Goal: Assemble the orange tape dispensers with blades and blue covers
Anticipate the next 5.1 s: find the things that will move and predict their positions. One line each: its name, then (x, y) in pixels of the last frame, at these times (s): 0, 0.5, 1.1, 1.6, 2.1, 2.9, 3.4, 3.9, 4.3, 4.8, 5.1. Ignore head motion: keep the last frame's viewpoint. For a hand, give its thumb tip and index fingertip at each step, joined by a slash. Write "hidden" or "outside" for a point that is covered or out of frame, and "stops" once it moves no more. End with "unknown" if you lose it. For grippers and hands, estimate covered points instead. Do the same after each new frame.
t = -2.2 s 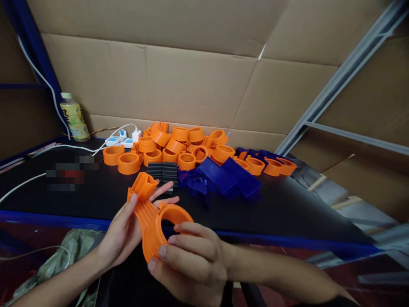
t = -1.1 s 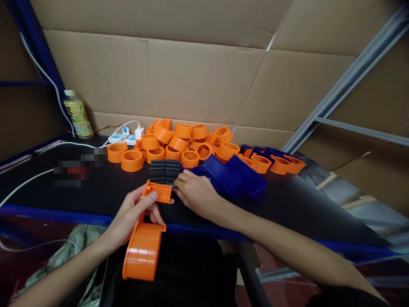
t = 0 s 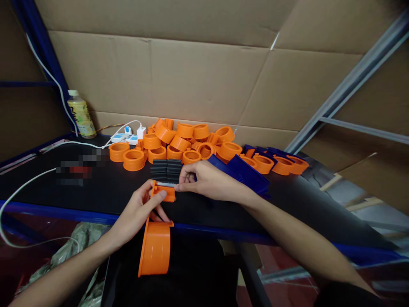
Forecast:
orange tape dispenser body: (155, 233) (146, 229) (147, 228) (154, 223) (158, 226) (151, 231) (151, 232) (151, 230) (144, 227) (147, 228) (154, 230)
serrated metal blade: (166, 184) (157, 182) (157, 181) (150, 178) (150, 179) (149, 180) (150, 182) (146, 179) (142, 177) (149, 178) (148, 179)
black roller: hidden hidden hidden (177, 164) (158, 184) (149, 185) (150, 186) (148, 184) (142, 184) (149, 185) (148, 184)
small blue side cap: hidden hidden hidden hidden hidden hidden hidden hidden hidden (187, 170) (165, 178)
left hand: (167, 189)/(166, 189) (152, 180)/(156, 183) (150, 179)/(159, 181) (154, 181)/(159, 175) (162, 190)/(161, 189) (156, 187)/(157, 184) (157, 189)/(157, 185) (149, 185)/(153, 186) (139, 177)/(152, 189) (144, 178)/(155, 177) (154, 186)/(157, 183)
right hand: (173, 189)/(182, 187) (178, 178)/(187, 178) (177, 172)/(177, 168) (183, 168)/(181, 163) (165, 186)/(161, 178) (171, 198)/(155, 192) (170, 202)/(158, 191) (167, 204)/(152, 189) (173, 189)/(154, 175) (188, 167)/(183, 167) (170, 181)/(163, 171)

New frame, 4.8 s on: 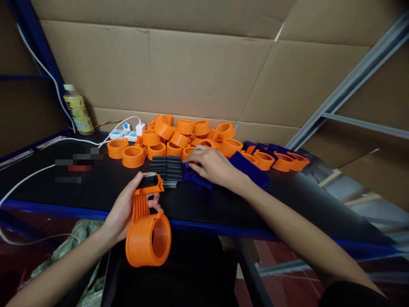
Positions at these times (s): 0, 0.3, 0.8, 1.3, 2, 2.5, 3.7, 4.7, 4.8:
orange tape dispenser body: (147, 225) (154, 228) (149, 231) (145, 237) (160, 242) (161, 237) (174, 222) (179, 221) (173, 224)
serrated metal blade: (149, 175) (148, 176) (149, 177) (151, 180) (154, 184) (151, 192) hidden hidden hidden
black roller: (149, 182) (148, 181) (149, 182) (151, 186) (154, 191) (156, 198) hidden hidden hidden
small blue side cap: (187, 167) (165, 174) (163, 183) (163, 191) (169, 198) (169, 194) (144, 195) stops
flat blue cover: hidden hidden hidden hidden hidden hidden (224, 161) (179, 196) (177, 199)
left hand: (143, 174)/(155, 174) (154, 183)/(157, 180) (155, 184)/(159, 183) (161, 193)/(160, 186) (154, 205)/(161, 182) (148, 212)/(158, 181) (152, 195)/(160, 179) (161, 195)/(161, 178) (159, 194)/(160, 177)
right hand: (188, 164)/(183, 164) (170, 177)/(163, 167) (170, 191)/(163, 175) (169, 200)/(166, 185) (176, 200)/(171, 193) (167, 268)/(170, 242) (230, 159)/(230, 157) (202, 213)/(194, 212) (195, 229)/(191, 221)

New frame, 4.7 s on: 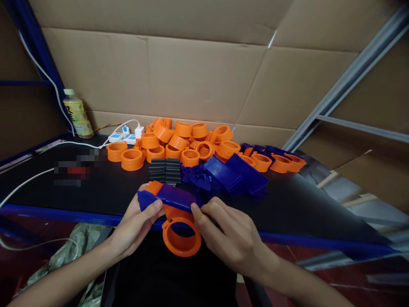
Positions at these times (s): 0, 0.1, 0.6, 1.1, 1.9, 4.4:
orange tape dispenser body: (177, 223) (172, 226) (156, 229) (160, 231) (169, 233) hidden
small blue side cap: (146, 200) (144, 199) (142, 246) (145, 251) (134, 205) hidden
flat blue cover: (177, 198) (176, 201) (181, 238) (183, 245) (177, 215) hidden
left hand: (159, 197)/(159, 180) (157, 197)/(158, 179) (158, 262)/(162, 203) (158, 274)/(165, 203) (145, 204)/(147, 180) (171, 211)/(181, 215)
right hand: (199, 215)/(192, 213) (193, 231)/(189, 223) (179, 224)/(186, 220) (186, 229)/(195, 226) (189, 251)/(185, 220) unknown

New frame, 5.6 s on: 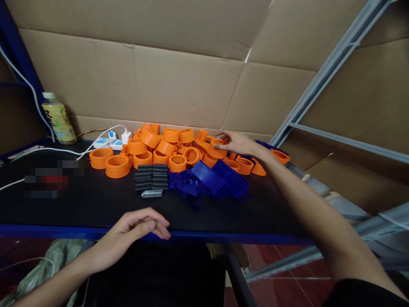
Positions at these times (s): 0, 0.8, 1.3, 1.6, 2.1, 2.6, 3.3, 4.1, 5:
orange tape dispenser body: (216, 146) (127, 229) (127, 236) (139, 235) (138, 237) (135, 239) (142, 230) (122, 238) (125, 247)
serrated metal blade: hidden (153, 193) (157, 193) (154, 186) (146, 185) (144, 186) (136, 182) (129, 183) (134, 189)
black roller: hidden hidden hidden hidden hidden (144, 167) (140, 187) (130, 189) (135, 195)
left hand: (155, 218)/(166, 223) (118, 200)/(135, 181) (132, 193)/(147, 189) (143, 195)/(149, 190) (147, 198)/(152, 192) (146, 196)/(148, 187) (143, 191)/(143, 184) (134, 188)/(138, 187) (137, 191)/(142, 190)
right hand: (214, 146)/(214, 136) (164, 199)/(160, 196) (164, 192)/(165, 192) (163, 184)/(163, 185) (154, 187)/(154, 186) (150, 176)/(149, 172) (152, 188)/(147, 183) (174, 172)/(176, 170) (156, 190)/(157, 192)

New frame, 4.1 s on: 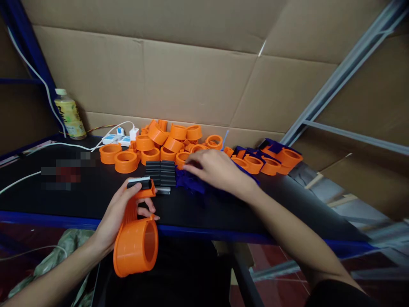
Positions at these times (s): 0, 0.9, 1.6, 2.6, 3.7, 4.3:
orange tape dispenser body: (135, 232) (138, 241) (139, 248) (162, 253) (154, 250) (148, 246)
serrated metal blade: (139, 179) (144, 185) (149, 186) (151, 189) (123, 190) (127, 186)
black roller: (141, 185) (145, 191) (150, 191) (152, 197) hidden hidden
small blue side cap: hidden (163, 187) (165, 195) (167, 194) (106, 214) (116, 203)
left hand: (144, 184)/(148, 183) (148, 187)/(151, 186) (150, 188)/(158, 192) (145, 212)/(156, 184) (107, 206)/(148, 178) (117, 199)/(143, 185)
right hand: (183, 170)/(185, 168) (166, 186)/(167, 189) (168, 204)/(162, 184) (171, 207)/(167, 201) (162, 233)/(157, 250) (187, 184)/(187, 178)

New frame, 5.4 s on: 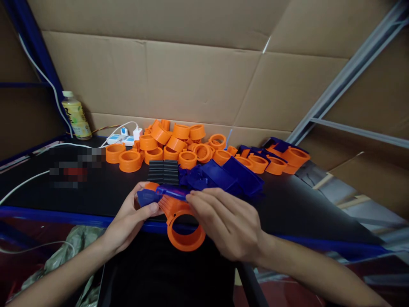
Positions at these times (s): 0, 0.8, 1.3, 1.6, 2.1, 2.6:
right hand: (198, 206)/(190, 197) (198, 211)/(192, 206) (199, 202)/(191, 196) (199, 207)/(192, 202) stops

